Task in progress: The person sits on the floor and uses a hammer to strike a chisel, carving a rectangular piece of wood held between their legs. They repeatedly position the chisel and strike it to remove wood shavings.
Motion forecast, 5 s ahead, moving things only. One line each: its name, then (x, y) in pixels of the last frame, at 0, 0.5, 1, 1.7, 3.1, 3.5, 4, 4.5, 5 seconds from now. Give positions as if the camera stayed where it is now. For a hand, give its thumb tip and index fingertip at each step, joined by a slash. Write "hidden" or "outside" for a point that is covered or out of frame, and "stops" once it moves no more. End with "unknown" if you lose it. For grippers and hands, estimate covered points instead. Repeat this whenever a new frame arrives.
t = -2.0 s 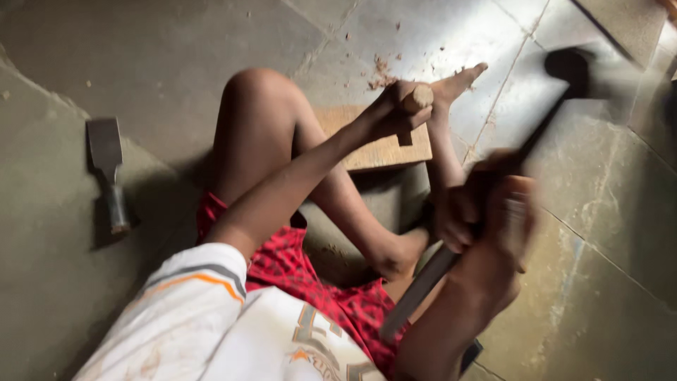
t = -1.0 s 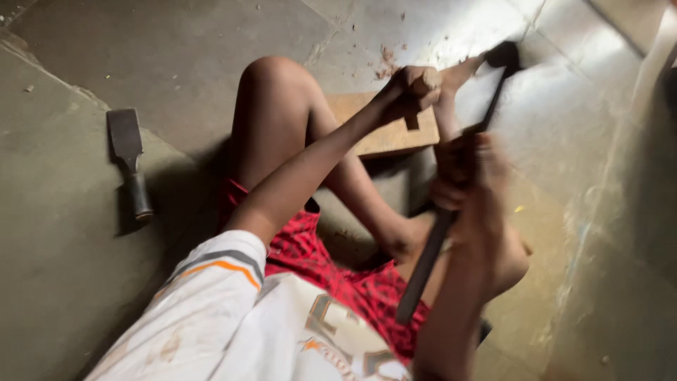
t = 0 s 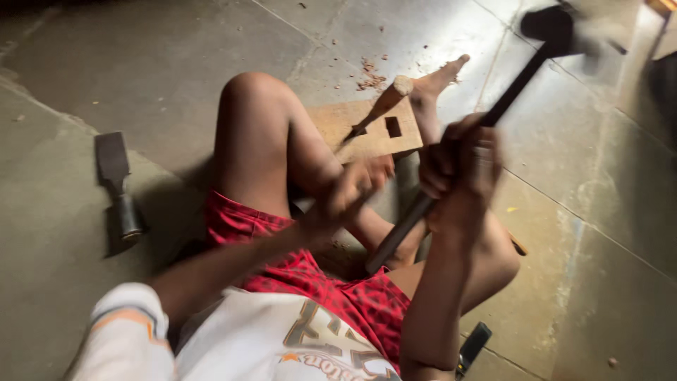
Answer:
claw hammer with long dark handle: (490, 119) (524, 107) (521, 134) (554, 122) (415, 256) (402, 234) (444, 164) (487, 152) (560, 140)
narrow chisel with wooden handle: (378, 111) (378, 111) (378, 111) (378, 111) (413, 92) (377, 102) (379, 112) (377, 111) (381, 106)
left hand: (382, 189)/(386, 171) (411, 230)/(408, 232) (415, 251)/(417, 250) (442, 231)/(443, 225) (439, 98)/(431, 81) (403, 106)/(404, 83) (404, 115)/(403, 91) (406, 113)/(402, 90) (409, 111)/(396, 93)
right hand: (475, 136)/(455, 141) (496, 143)/(469, 147) (456, 211)/(435, 200) (494, 176)/(470, 178) (394, 268)/(386, 273) (380, 269)/(368, 271) (412, 226)/(397, 228) (423, 229)/(402, 225) (468, 223)/(446, 217)

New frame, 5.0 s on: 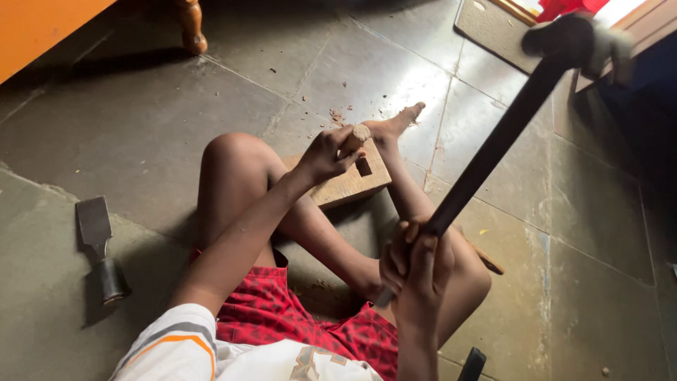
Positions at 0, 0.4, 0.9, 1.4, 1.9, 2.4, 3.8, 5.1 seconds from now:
claw hammer with long dark handle: (483, 164) (403, 185) (380, 194) (377, 197) (383, 201) (413, 183) (395, 185) (429, 154)
right hand: (425, 243)/(407, 242) (399, 242)/(379, 247) (375, 241)/(360, 253) (373, 235)/(361, 249) (373, 231)/(363, 241) (391, 236)/(378, 240) (385, 235)/(372, 247) (400, 227)/(384, 234)

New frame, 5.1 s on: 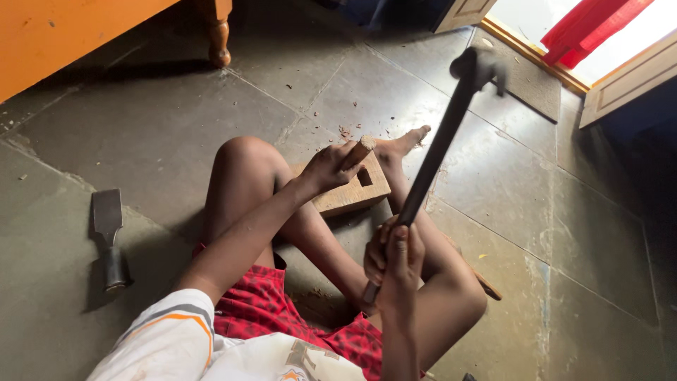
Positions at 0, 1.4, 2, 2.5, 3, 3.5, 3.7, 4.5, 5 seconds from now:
claw hammer with long dark handle: (431, 167) (370, 205) (373, 206) (418, 190) (510, 197) (468, 171) (381, 198) (375, 198) (370, 199)
right hand: (401, 235)/(385, 241) (370, 240)/(356, 256) (375, 240)/(357, 253) (395, 237)/(380, 242) (444, 251)/(421, 240) (422, 243)/(403, 245) (369, 239)/(360, 243) (367, 247)/(356, 258) (371, 238)/(359, 249)

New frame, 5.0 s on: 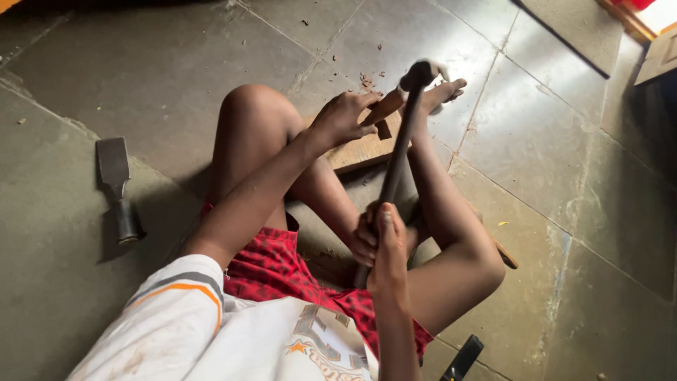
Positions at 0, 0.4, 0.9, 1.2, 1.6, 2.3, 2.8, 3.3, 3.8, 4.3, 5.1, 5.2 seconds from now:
claw hammer with long dark handle: (397, 164) (555, 141) (486, 155) (429, 162) (495, 111) (498, 95) (558, 111) (415, 209) (392, 263) (374, 262) (417, 149) (392, 161)
narrow chisel with wooden handle: (371, 117) (371, 119) (374, 121) (374, 121) (374, 121) (374, 121) (374, 121) (374, 121) (374, 121) (371, 110) (363, 110) (354, 107)
left hand: (378, 134)/(379, 107) (377, 138)/(377, 108) (388, 149)/(386, 120) (411, 231)/(407, 220) (431, 227)/(429, 179) (441, 213)/(431, 183) (457, 212)/(438, 185) (356, 252)/(363, 245) (434, 102)/(420, 53) (392, 110)/(388, 108) (387, 111)/(378, 115) (388, 115)/(374, 117)
right hand: (394, 207)/(379, 218) (461, 214)/(436, 209) (441, 230)/(417, 235) (422, 216)/(409, 202) (427, 200)/(412, 214) (418, 205)/(403, 211) (430, 206)/(413, 210) (371, 254)/(364, 256) (412, 235)/(408, 244) (379, 235)/(381, 245) (406, 154)/(396, 152) (400, 139)/(382, 144)

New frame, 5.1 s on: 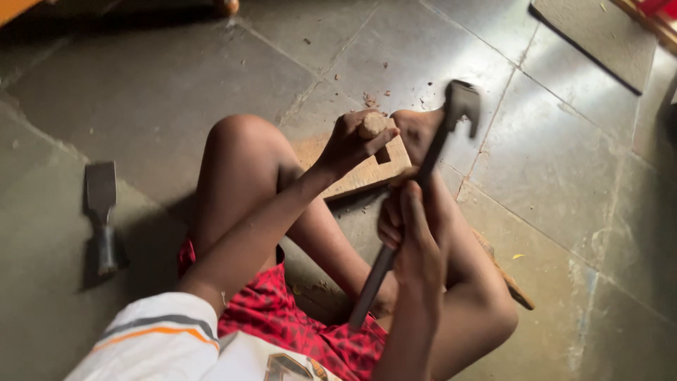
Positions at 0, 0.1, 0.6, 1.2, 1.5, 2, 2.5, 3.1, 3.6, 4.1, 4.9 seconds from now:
claw hammer with long dark handle: (421, 180) (393, 193) (382, 206) (443, 196) (453, 218) (400, 212) (412, 204) (421, 196) (406, 175) (406, 192) (394, 182)
narrow chisel with wooden handle: (360, 139) (347, 135) (340, 153) (398, 151) (364, 145) (372, 150) (377, 138) (351, 148) (365, 136) (385, 136) (356, 138)
left hand: (393, 128)/(384, 131) (394, 131)/(380, 132) (394, 134)/(383, 122) (433, 141)/(420, 138) (407, 134)/(402, 132) (399, 135)/(402, 128) (402, 119)/(394, 122) (380, 138)/(375, 142) (394, 131)/(378, 133) (422, 128)/(409, 125) (392, 131)/(375, 133)
right hand: (409, 186)/(398, 182) (402, 169)/(382, 174) (389, 198)/(369, 206) (431, 209)/(413, 209) (463, 218)/(443, 221) (417, 188)/(397, 197) (427, 195)/(407, 198) (420, 200)/(402, 203) (390, 184)/(383, 180) (418, 174)/(404, 185) (392, 181)/(379, 188)

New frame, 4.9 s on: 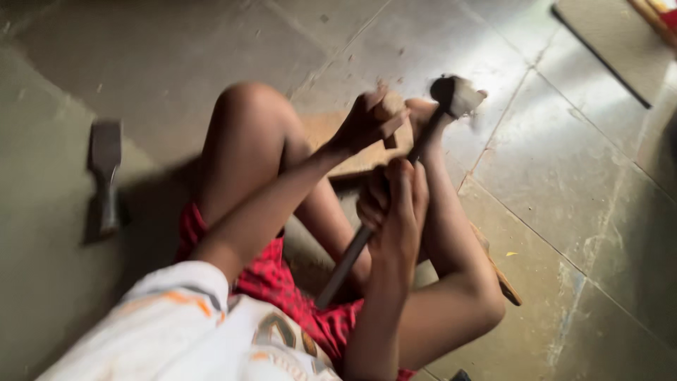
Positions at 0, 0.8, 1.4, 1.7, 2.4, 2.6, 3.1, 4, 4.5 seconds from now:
claw hammer with long dark handle: (405, 169) (422, 170) (410, 183) (404, 177) (443, 175) (392, 167) (400, 181) (460, 208) (468, 203)
narrow chisel with wooden handle: (371, 121) (389, 126) (370, 125) (379, 122) (374, 120) (374, 113) (369, 126) (327, 127) (317, 109)
left hand: (403, 121)/(387, 123) (415, 127)/(404, 126) (397, 110)/(389, 101) (409, 111)/(398, 113) (401, 119)/(391, 117) (403, 115)/(396, 112) (402, 116)/(393, 113) (359, 122)/(347, 127) (347, 116)/(338, 122)
right hand: (403, 168)/(390, 174) (429, 173)/(411, 181) (417, 167)/(408, 171) (421, 158)/(406, 163) (433, 181)/(412, 182) (404, 155)/(389, 165) (418, 160)/(401, 168) (480, 194)/(463, 203) (495, 189)/(478, 196)

